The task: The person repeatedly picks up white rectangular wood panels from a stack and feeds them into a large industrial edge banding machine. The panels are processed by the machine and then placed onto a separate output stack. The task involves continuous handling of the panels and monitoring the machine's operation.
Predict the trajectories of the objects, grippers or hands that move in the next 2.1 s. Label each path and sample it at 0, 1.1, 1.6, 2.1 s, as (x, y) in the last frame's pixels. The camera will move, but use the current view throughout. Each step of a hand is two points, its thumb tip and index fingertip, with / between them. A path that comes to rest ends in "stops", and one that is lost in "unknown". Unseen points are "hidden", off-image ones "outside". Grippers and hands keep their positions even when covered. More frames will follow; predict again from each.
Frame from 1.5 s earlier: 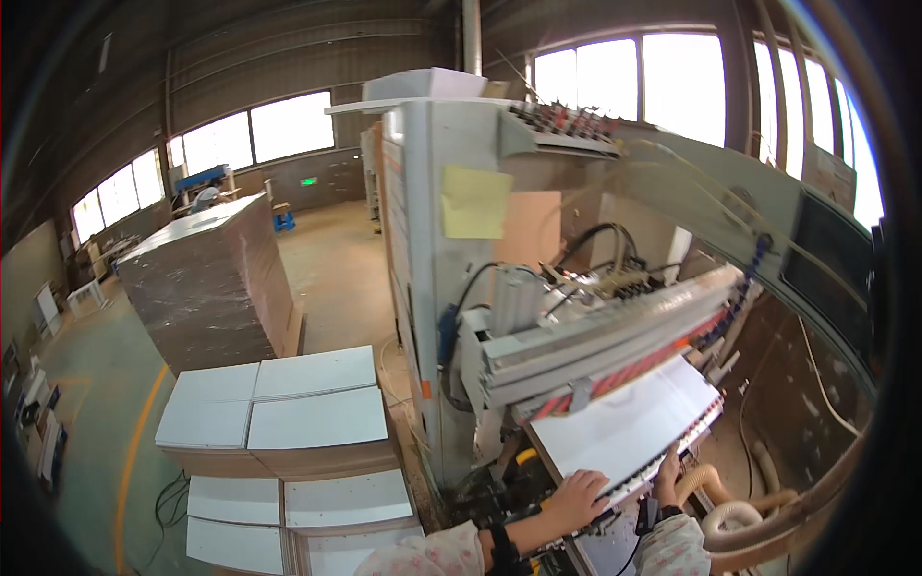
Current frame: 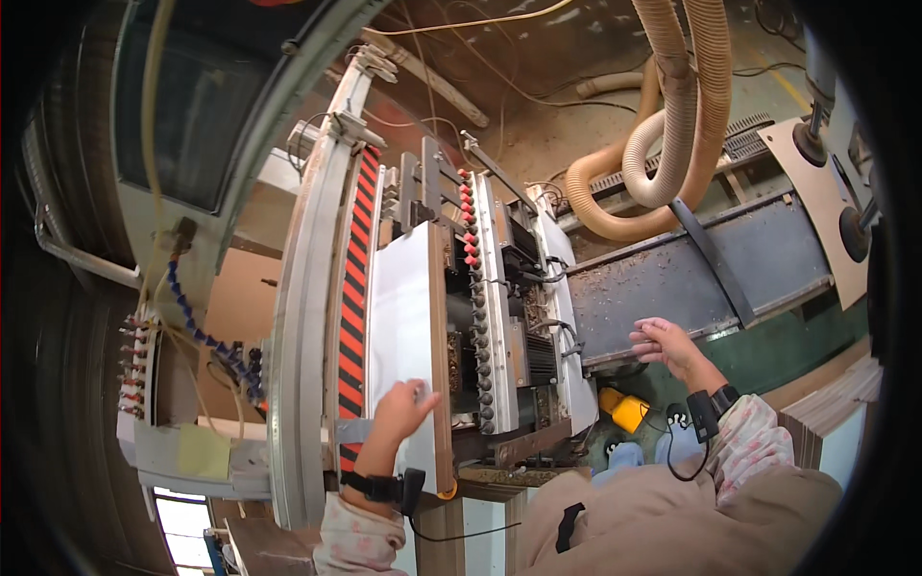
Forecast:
white rectangular wood panel: (405, 348) (370, 341) (392, 348) (381, 342)
left hand: (437, 403)/(418, 392) (372, 367)/(357, 363) (400, 379)/(404, 341) (386, 385)/(376, 344)
right hand: (646, 328)/(637, 330) (429, 336)/(430, 347) (403, 340)/(440, 326) (426, 345)/(428, 345)

